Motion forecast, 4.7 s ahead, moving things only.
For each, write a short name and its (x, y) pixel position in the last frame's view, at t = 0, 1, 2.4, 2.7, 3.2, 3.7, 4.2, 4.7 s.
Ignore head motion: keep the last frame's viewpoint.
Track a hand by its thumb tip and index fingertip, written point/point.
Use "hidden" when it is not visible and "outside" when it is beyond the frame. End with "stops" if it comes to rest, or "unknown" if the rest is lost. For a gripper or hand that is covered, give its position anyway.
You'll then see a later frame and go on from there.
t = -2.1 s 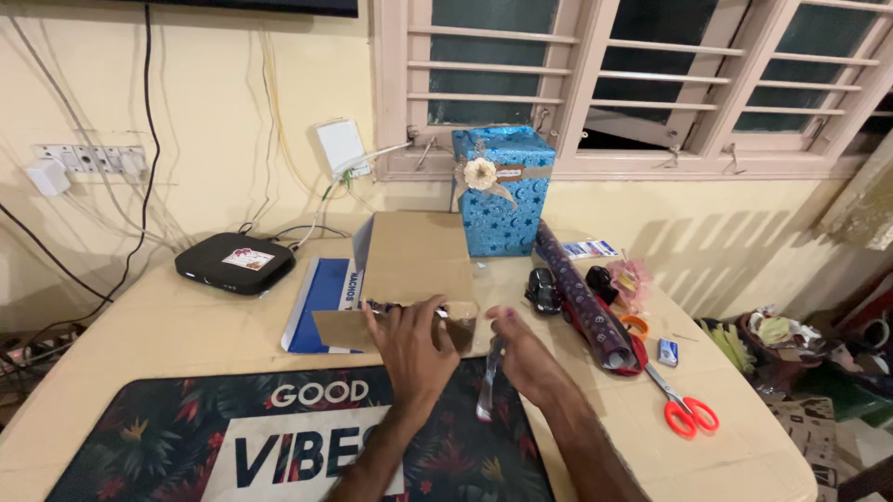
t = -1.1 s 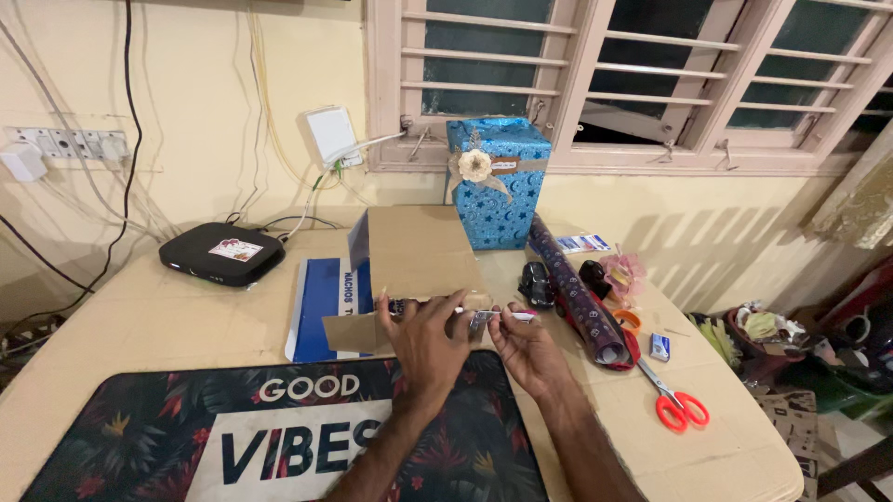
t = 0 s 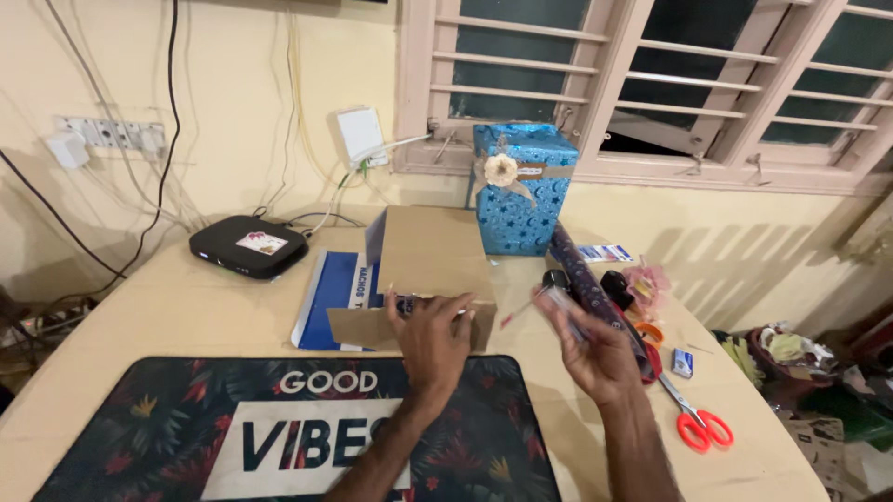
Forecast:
pink and silver stapler: (553, 304) (502, 333) (498, 324) (484, 334) (552, 303) (498, 328) stops
right hand: (573, 311)/(545, 289) (494, 336)/(508, 317) (489, 330)/(488, 324) (496, 340)/(482, 335) (550, 316)/(550, 304) (490, 334)/(489, 323) stops

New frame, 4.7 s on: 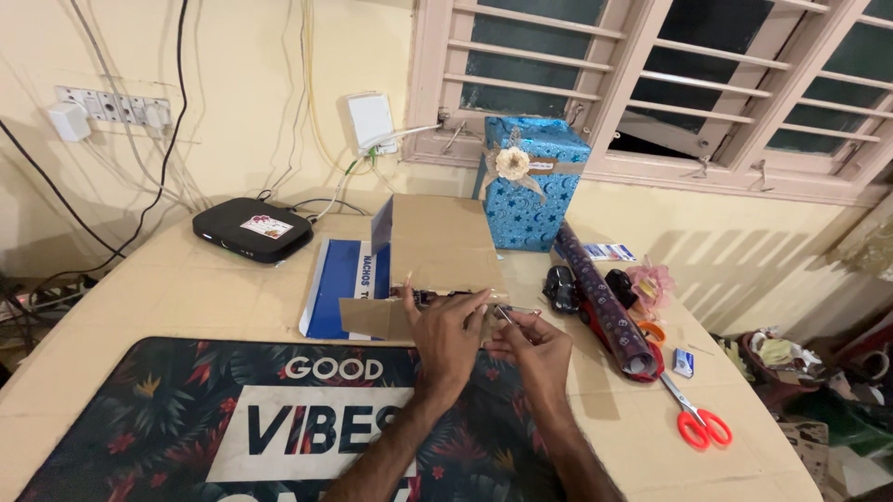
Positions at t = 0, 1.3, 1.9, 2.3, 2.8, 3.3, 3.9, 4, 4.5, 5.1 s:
pink and silver stapler: (511, 318) (533, 297) (514, 321) (512, 319) (505, 311) (521, 298) (511, 315) (510, 316) (563, 302) (543, 318)
left hand: (482, 305)/(487, 291) (478, 304)/(481, 289) (481, 305)/(482, 289) (480, 307)/(483, 290) (482, 306)/(483, 292) (475, 308)/(468, 277) (477, 305)/(472, 280) (477, 306)/(474, 279) (476, 303)/(471, 275) (459, 299)/(464, 288)
right hand: (505, 323)/(502, 316) (544, 312)/(537, 300) (506, 322)/(506, 314) (502, 321)/(505, 312) (500, 314)/(507, 314) (532, 296)/(527, 301) (501, 318)/(502, 311) (498, 316)/(500, 309) (568, 300)/(560, 290) (535, 322)/(542, 314)

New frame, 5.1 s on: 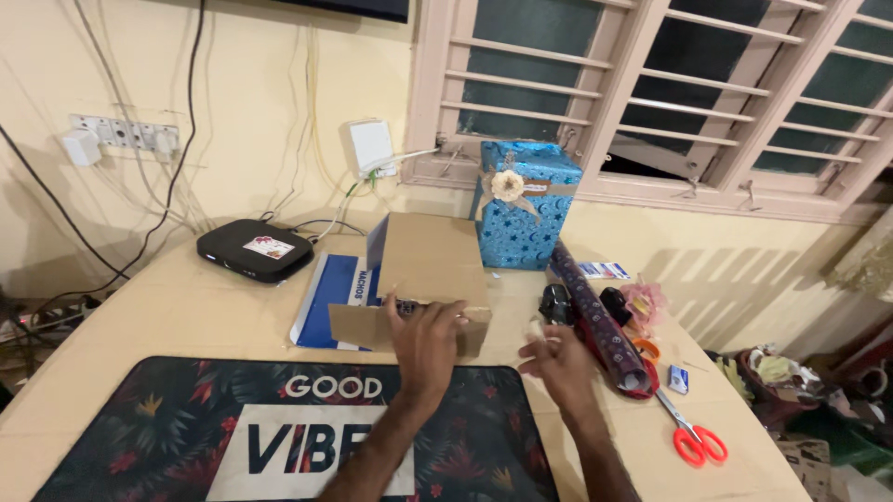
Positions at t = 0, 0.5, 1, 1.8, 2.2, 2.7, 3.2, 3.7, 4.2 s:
pink and silver stapler: (540, 335) (532, 329) (536, 316) (535, 326) (528, 321) (519, 318) stops
left hand: (457, 316)/(462, 305) (453, 315)/(460, 302) (458, 320)/(462, 294) (467, 314)/(466, 299) (477, 315)/(471, 297) (479, 314)/(474, 299) (477, 314)/(477, 300) (479, 315)/(477, 300) (487, 319)/(479, 300)
right hand: (532, 338)/(539, 331) (520, 338)/(530, 327) (535, 323)/(533, 316) (546, 327)/(540, 320) (530, 321)/(529, 314) (520, 321)/(517, 314) (516, 321)/(513, 318) stops

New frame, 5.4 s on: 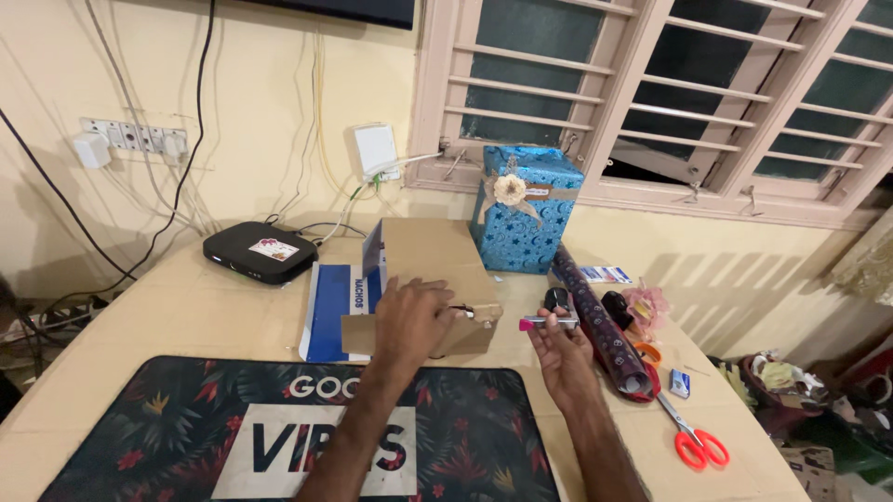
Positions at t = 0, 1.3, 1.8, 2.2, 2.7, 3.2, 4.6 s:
pink and silver stapler: (550, 321) (519, 323) (527, 317) (519, 314) (539, 314) stops
left hand: (458, 312)/(450, 299) (472, 309)/(474, 298) (474, 327)/(482, 314) (490, 319)/(487, 291) (492, 315)/(491, 302) (490, 318)/(489, 303) (498, 326)/(497, 303)
right hand: (554, 321)/(556, 313) (508, 328)/(514, 315) (511, 322)/(519, 309) (496, 323)/(508, 316) (530, 319)/(538, 302) (520, 320)/(534, 310) (522, 324)/(526, 317)

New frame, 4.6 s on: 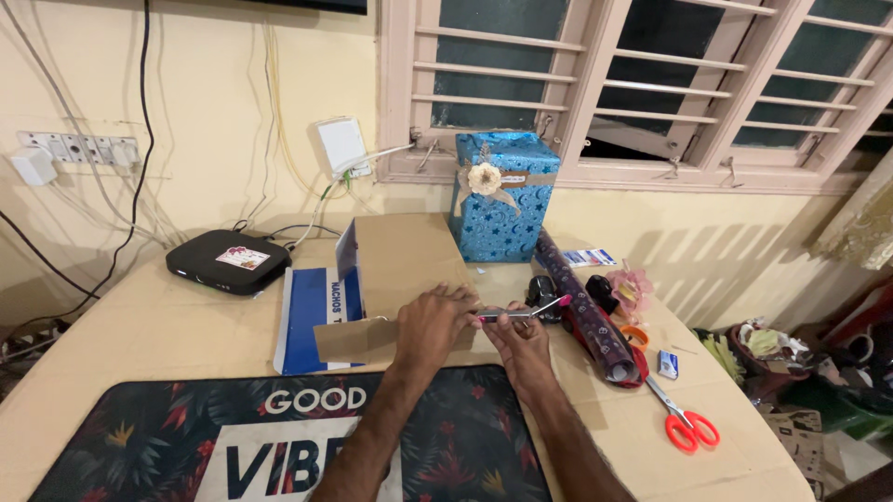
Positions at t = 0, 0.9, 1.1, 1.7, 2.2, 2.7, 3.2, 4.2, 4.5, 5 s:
pink and silver stapler: (520, 312) (526, 319) (527, 320) (526, 318) (535, 311) (501, 314) (472, 323) (480, 323) (490, 323) (454, 297)
left hand: (477, 321)/(475, 298) (476, 316)/(474, 298) (475, 316)/(474, 297) (440, 315)/(434, 287) (423, 334)/(420, 317) (419, 309)/(420, 300) (405, 338)/(420, 308) (414, 317)/(411, 294) (411, 313)/(412, 293) (388, 322)/(403, 302)
right hand: (502, 317)/(506, 310) (497, 315)/(497, 311) (496, 320)/(496, 313) (511, 318)/(505, 319) (510, 316)/(507, 311) (479, 330)/(474, 312) (446, 352)/(447, 314) (447, 350)/(454, 335) (457, 342)/(462, 318) (430, 322)/(433, 305)

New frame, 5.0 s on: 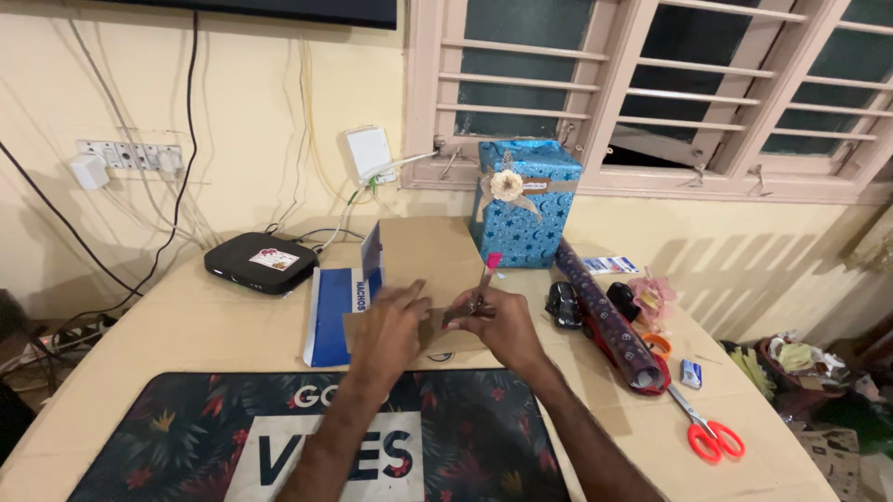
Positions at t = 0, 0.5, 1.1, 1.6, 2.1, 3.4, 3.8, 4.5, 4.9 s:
pink and silver stapler: (477, 300) (459, 294) (445, 292) (442, 294) (446, 295) (475, 310) (483, 300) (458, 293) (459, 296)
left hand: (412, 322)/(428, 303) (416, 316)/(415, 301) (410, 318)/(408, 287) (407, 316)/(407, 298) (408, 318)/(410, 302) (411, 325)/(410, 301) (417, 314)/(419, 303) (415, 315)/(417, 304) (430, 335)/(420, 311)
right hand: (453, 324)/(456, 308) (438, 324)/(442, 305) (427, 316)/(431, 297) (427, 318)/(430, 294) (428, 318)/(431, 299) (454, 330)/(455, 310) (459, 323)/(459, 300) (438, 315)/(441, 300) (440, 316)/(443, 302)

